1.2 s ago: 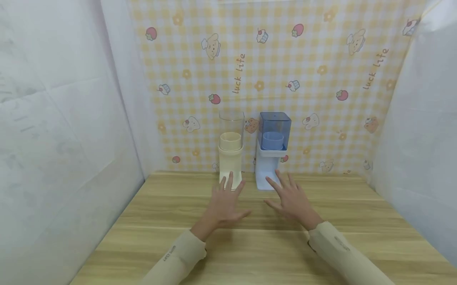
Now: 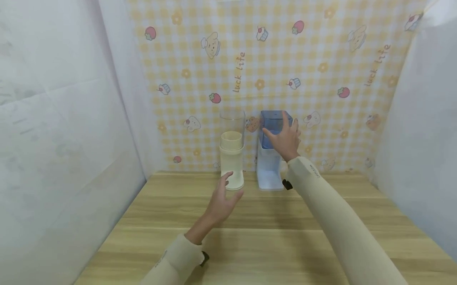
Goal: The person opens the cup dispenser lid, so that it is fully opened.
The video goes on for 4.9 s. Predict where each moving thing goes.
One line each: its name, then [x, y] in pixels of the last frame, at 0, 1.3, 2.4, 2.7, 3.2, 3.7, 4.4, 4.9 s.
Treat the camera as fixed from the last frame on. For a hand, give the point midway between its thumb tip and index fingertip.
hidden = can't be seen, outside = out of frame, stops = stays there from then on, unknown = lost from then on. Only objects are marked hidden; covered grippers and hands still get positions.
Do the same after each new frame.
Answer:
pale blue cup dispenser base: [270, 161] [268, 165] [267, 179] [265, 184] [262, 190] [256, 198] [253, 203] [252, 203]
translucent blue square lid: [276, 129] [275, 133] [272, 145] [270, 149] [266, 156] [260, 162] [256, 167] [256, 167]
right hand: [271, 119] [270, 127] [275, 140] [276, 145] [276, 150] [272, 156] [267, 158] [265, 158]

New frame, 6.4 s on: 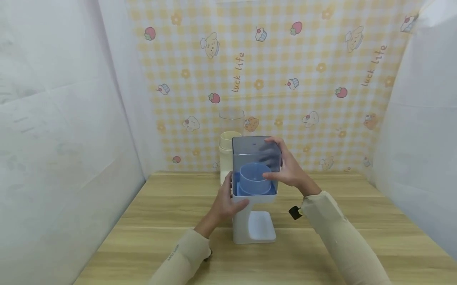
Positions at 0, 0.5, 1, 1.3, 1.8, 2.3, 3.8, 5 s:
translucent blue square lid: [256, 165] [255, 165] [258, 165] [261, 161] [278, 150] [285, 147] [305, 167] [307, 176]
right hand: [260, 156] [262, 162] [263, 156] [269, 145] [290, 132] [300, 133] [312, 162] [308, 171]

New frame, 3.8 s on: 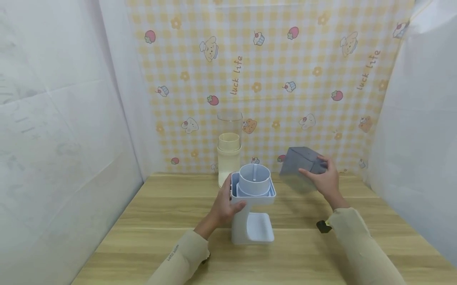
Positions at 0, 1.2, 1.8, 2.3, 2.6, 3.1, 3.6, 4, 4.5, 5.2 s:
pale blue cup dispenser base: [251, 201] [251, 201] [251, 201] [251, 201] [251, 202] [250, 200] [251, 198] [253, 194] [256, 191] [262, 187]
translucent blue square lid: [302, 168] [304, 177] [303, 173] [303, 170] stops
left hand: [240, 188] [240, 188] [240, 188] [240, 187] [237, 187] [238, 187] [234, 184] [235, 178] [239, 176] [252, 174]
right hand: [309, 163] [305, 172] [305, 169] [306, 167] [309, 166] [313, 168] [306, 172] [309, 173] [308, 175] [304, 177]

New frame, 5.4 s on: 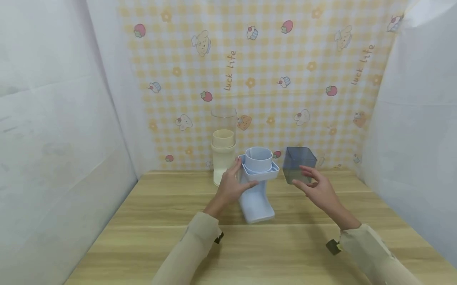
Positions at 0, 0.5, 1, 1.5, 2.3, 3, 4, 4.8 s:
pale blue cup dispenser base: [256, 183] [260, 180] [264, 173] [266, 165] [266, 157] [261, 153] stops
left hand: [247, 170] [249, 168] [255, 160] [256, 153] [256, 147] [253, 149] [228, 160] [219, 176]
right hand: [296, 174] [292, 178] [295, 181] [291, 185] [289, 191] [288, 188] [260, 159] [234, 124]

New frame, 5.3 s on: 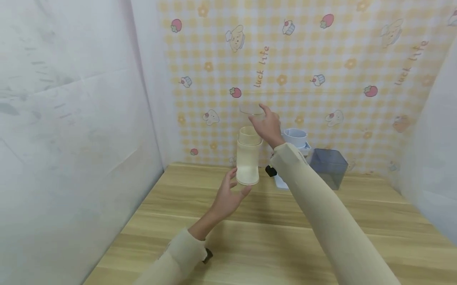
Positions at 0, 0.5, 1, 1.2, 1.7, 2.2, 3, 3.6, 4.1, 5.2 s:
cream cup dispenser base: [248, 155] [247, 157] [245, 158] [244, 160] [246, 168] [251, 182] [268, 214] [270, 217] stops
clear rounded lid: [252, 123] [252, 124] [251, 126] [250, 128] [251, 137] [257, 146] [278, 173] [279, 176] stops
left hand: [241, 178] [235, 178] [235, 180] [236, 181] [231, 184] [226, 177] [254, 192] [258, 197] [256, 199] [260, 200]
right hand: [252, 109] [246, 118] [246, 120] [248, 120] [253, 126] [264, 139] [290, 164] [286, 170] [284, 173] [290, 173]

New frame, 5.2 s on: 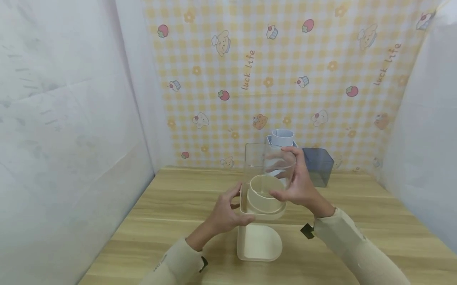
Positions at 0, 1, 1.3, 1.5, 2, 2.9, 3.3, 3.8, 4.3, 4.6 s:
clear rounded lid: [268, 176] [271, 175] [269, 175] [269, 172] [270, 174] [319, 145] [326, 155] [327, 173] [326, 183] [324, 186]
right hand: [275, 170] [276, 170] [276, 167] [275, 164] [279, 167] [332, 132] [345, 141] [341, 160] [335, 175] [334, 178]

